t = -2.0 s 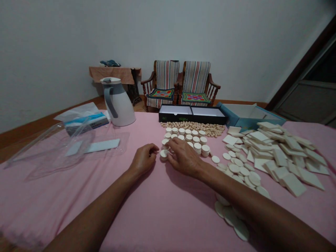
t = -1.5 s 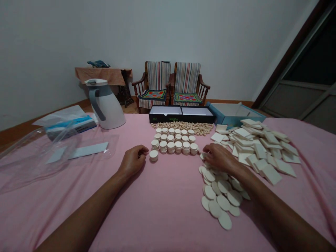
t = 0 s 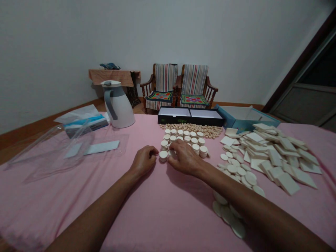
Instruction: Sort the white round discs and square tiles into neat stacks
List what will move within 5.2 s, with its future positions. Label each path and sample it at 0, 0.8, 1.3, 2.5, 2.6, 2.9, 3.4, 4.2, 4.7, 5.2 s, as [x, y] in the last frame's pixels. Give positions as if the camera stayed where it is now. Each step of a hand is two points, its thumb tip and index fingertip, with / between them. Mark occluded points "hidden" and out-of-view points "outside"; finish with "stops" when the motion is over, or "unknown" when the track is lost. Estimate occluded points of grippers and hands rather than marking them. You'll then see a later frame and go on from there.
white round disc: [172, 153] [164, 152] stops
white round disc: hidden hidden [210, 154] [183, 165] [183, 165] [182, 165] [175, 160] stops
pile of white round discs: [235, 182] [235, 182] [235, 182] [235, 182] [235, 182] [235, 182] [235, 182] [235, 182] [240, 195] [246, 188]
left hand: [153, 157]/[158, 155] [164, 155]/[162, 148] [164, 156]/[164, 148] [156, 143]/[158, 145] [156, 143]/[158, 144] [155, 141]/[157, 146] [156, 143]/[157, 147] [159, 143]/[159, 147] [164, 151]/[164, 150] [199, 209]/[198, 210]
right hand: [171, 156]/[171, 153] [213, 150]/[209, 146] [211, 155]/[206, 151] [193, 167]/[190, 167] [193, 168]/[190, 167] [183, 168]/[182, 166] [189, 158]/[183, 155] [225, 211]/[210, 181] [237, 216]/[223, 190] [225, 213]/[214, 198]

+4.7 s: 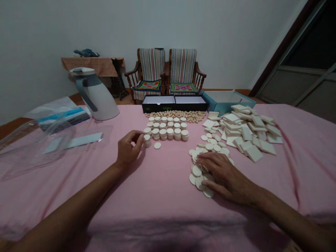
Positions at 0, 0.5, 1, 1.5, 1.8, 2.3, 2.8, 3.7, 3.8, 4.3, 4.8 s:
white round disc: hidden hidden hidden hidden hidden [175, 150] [165, 146] [154, 144] stops
white round disc: hidden hidden hidden hidden hidden hidden hidden hidden hidden [189, 154] [165, 146]
pile of white round discs: [207, 167] [213, 160] [208, 158] [209, 158] [207, 155] stops
left hand: [144, 137]/[144, 137] [175, 183]/[174, 184] [174, 182]/[173, 185] [171, 167]/[169, 172] [164, 162]/[164, 166] [156, 150]/[149, 159] [124, 135]/[132, 135] [128, 136]/[135, 134] stops
right hand: [205, 183]/[196, 165] [197, 183]/[189, 173] [200, 148]/[196, 146] [198, 133]/[189, 129] [199, 134]/[193, 135] [180, 152]/[177, 154] [167, 150]/[163, 146] [161, 150]/[158, 154] [164, 149]/[161, 153] [192, 154]/[189, 156] [171, 149]/[168, 146]

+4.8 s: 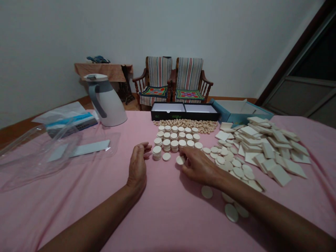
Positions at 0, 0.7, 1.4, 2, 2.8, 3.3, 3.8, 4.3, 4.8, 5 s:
white round disc: [180, 160] [166, 156] [166, 156] hidden hidden hidden hidden hidden hidden hidden
white round disc: hidden hidden [176, 161] [166, 155] [166, 155] [166, 155] hidden hidden hidden hidden
white round disc: hidden hidden hidden hidden [203, 156] [183, 158] [167, 154] stops
left hand: [142, 146]/[148, 145] [143, 146]/[148, 145] [143, 146]/[149, 145] [144, 146]/[149, 145] [144, 145]/[149, 145] [144, 146]/[149, 145] [144, 146]/[149, 145] [165, 159]/[168, 154] [163, 156]/[164, 153] [155, 151]/[156, 148]
right hand: [186, 165]/[183, 160] [198, 178]/[194, 175] [179, 166]/[174, 159] [192, 150]/[188, 148] [208, 160]/[205, 158] [189, 163]/[182, 157] [182, 153]/[178, 152] [220, 156]/[217, 149] [215, 168]/[209, 163] [215, 150]/[207, 144]

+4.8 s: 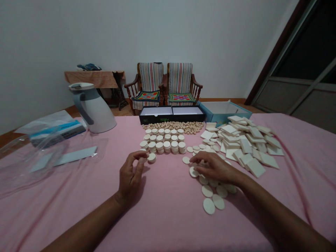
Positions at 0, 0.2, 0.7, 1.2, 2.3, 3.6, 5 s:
white round disc: hidden hidden [190, 150] [190, 150] [190, 150] [189, 149] [151, 156]
left hand: [143, 158]/[146, 155] [136, 154]/[138, 151] [128, 149]/[131, 147] [128, 148]/[131, 146] [130, 149]/[132, 147] [131, 149]/[133, 147] [127, 151]/[130, 149]
right hand: [196, 167]/[191, 162] [198, 149]/[191, 144] [195, 160]/[189, 162] [204, 150]/[204, 146] [209, 148]/[209, 145] [195, 150]/[190, 147] [155, 156]/[157, 156]

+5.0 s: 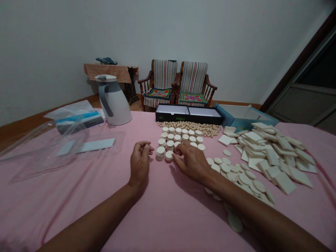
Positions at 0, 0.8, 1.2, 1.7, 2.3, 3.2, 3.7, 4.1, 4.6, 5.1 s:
white round disc: hidden hidden hidden hidden hidden [182, 156] [171, 153] stops
white round disc: hidden hidden hidden hidden hidden hidden hidden [203, 164] [197, 162] [193, 166]
left hand: [149, 146]/[150, 144] [166, 174]/[170, 167] [160, 163]/[162, 159] [161, 156]/[158, 151] [161, 156]/[157, 151] [146, 143]/[148, 145] stops
right hand: [175, 155]/[177, 154] [177, 161]/[175, 165] [181, 160]/[176, 157] [170, 155]/[167, 155] [182, 150]/[178, 150] [185, 160]/[181, 155] [181, 151]/[179, 147] [211, 165]/[203, 163] [201, 166]/[198, 163] [199, 170]/[192, 166]

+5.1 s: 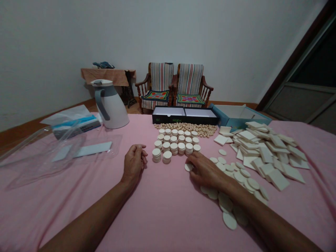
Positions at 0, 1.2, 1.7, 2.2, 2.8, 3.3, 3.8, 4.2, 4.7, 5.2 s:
white round disc: [189, 167] [167, 154] stops
white round disc: hidden [200, 174] [185, 163] [176, 161] [176, 161] hidden hidden hidden hidden hidden
white round disc: [205, 188] [205, 188] [205, 188] [205, 188] [202, 186] [177, 159] [176, 161] [176, 161] hidden hidden
white round disc: hidden hidden hidden hidden [205, 161] [205, 161] [205, 161] [204, 161] [177, 159] [177, 160]
right hand: [195, 171]/[189, 167] [207, 177]/[197, 175] [187, 166]/[183, 160] [186, 162]/[182, 160] [205, 188]/[201, 188] [181, 163]/[174, 158] [207, 162]/[204, 159] [207, 162]/[205, 162] [182, 162]/[175, 157] [205, 160]/[198, 156]

